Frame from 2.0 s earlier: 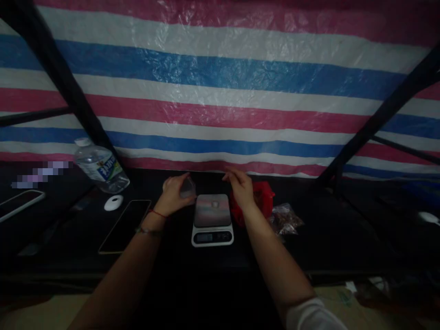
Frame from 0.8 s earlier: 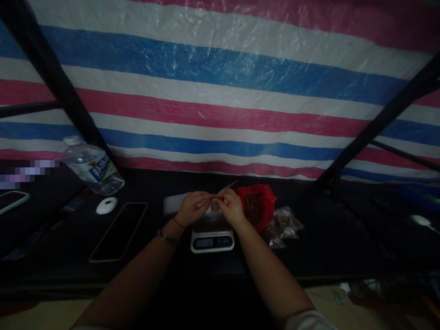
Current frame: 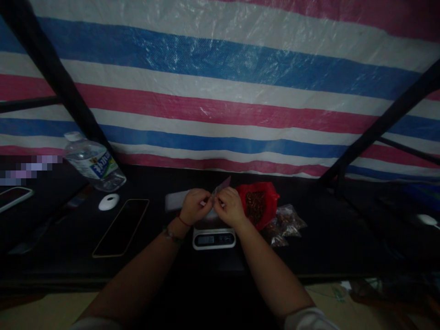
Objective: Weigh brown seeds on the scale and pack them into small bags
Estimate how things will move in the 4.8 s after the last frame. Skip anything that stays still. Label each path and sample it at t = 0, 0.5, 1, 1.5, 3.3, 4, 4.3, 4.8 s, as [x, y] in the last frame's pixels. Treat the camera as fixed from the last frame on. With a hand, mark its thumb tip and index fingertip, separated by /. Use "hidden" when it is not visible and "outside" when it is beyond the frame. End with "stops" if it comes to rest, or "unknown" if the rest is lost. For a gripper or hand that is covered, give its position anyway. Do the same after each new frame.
small clear zip bag: [219, 190] [208, 188] [209, 198] [207, 199] [198, 188] stops
left hand: [210, 197]/[209, 202] [213, 197]/[211, 201] [217, 208]/[217, 188] [214, 207]/[215, 187] [203, 192]/[200, 180] stops
right hand: [216, 199]/[217, 204] [218, 198]/[210, 194] [216, 197]/[210, 191] [212, 200]/[206, 198] [246, 212]/[242, 196] [247, 207]/[240, 200] [251, 202]/[243, 199] [243, 206]/[238, 200]

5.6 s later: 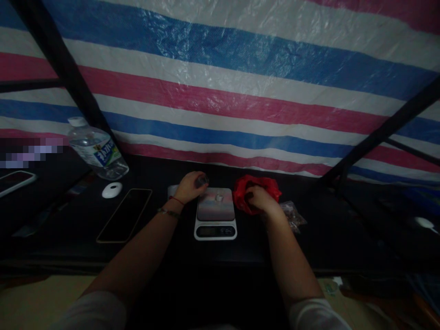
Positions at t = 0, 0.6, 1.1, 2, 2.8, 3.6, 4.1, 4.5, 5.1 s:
right hand: [251, 200]/[243, 197] [252, 196]/[247, 194] [249, 200]/[244, 195] [229, 188]/[222, 189] [219, 192]/[213, 190] [228, 186]/[221, 188] [247, 199]/[245, 191] [247, 199]/[243, 192] [247, 199]/[241, 195]

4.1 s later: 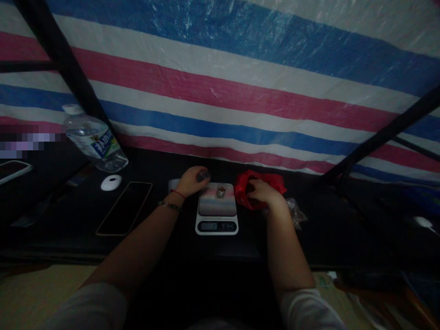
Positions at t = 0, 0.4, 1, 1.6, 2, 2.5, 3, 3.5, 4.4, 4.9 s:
right hand: [249, 194]/[247, 186] [249, 195]/[245, 188] [249, 194]/[243, 190] [252, 192]/[244, 189] [248, 186]/[243, 183] [223, 188]/[218, 190] [222, 189]/[216, 190] [220, 188]/[215, 184] [217, 183]/[214, 183] [221, 178]/[218, 176]

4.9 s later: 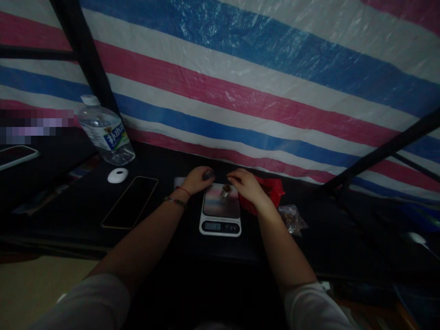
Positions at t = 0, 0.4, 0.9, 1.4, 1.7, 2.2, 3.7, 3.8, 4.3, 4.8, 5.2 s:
right hand: [228, 180]/[225, 178] [229, 191]/[227, 186] [234, 189]/[231, 183] [250, 196]/[250, 192] [251, 196]/[249, 191] [253, 196]/[248, 193] [229, 189]/[225, 189] [230, 189]/[225, 188] [224, 191]/[220, 190] [191, 215]/[191, 218] [233, 178]/[232, 176]

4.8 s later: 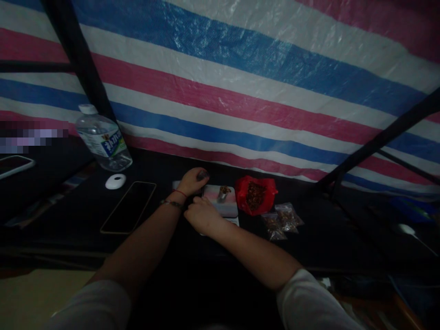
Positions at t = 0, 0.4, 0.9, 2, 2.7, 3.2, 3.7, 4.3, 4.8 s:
right hand: [189, 217]/[190, 221] [229, 179]/[228, 177] [228, 186]/[226, 185] [229, 182]/[225, 182] [239, 179]/[238, 179] [229, 186]/[228, 185] [228, 189]/[228, 189] [249, 198]/[247, 193] [252, 192]/[247, 193]

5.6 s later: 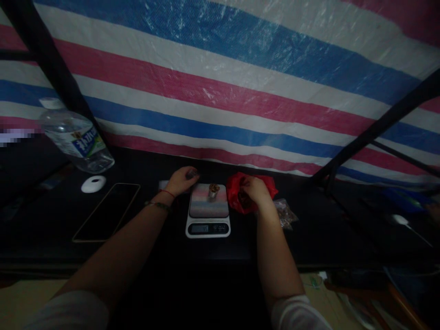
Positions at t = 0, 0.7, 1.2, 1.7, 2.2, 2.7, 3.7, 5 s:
right hand: [244, 187]/[242, 185] [214, 187]/[211, 188] [217, 185]/[213, 181] [214, 185]/[212, 184] [214, 191]/[213, 176] [212, 192]/[213, 173] [214, 189]/[217, 169] [214, 188]/[216, 173]

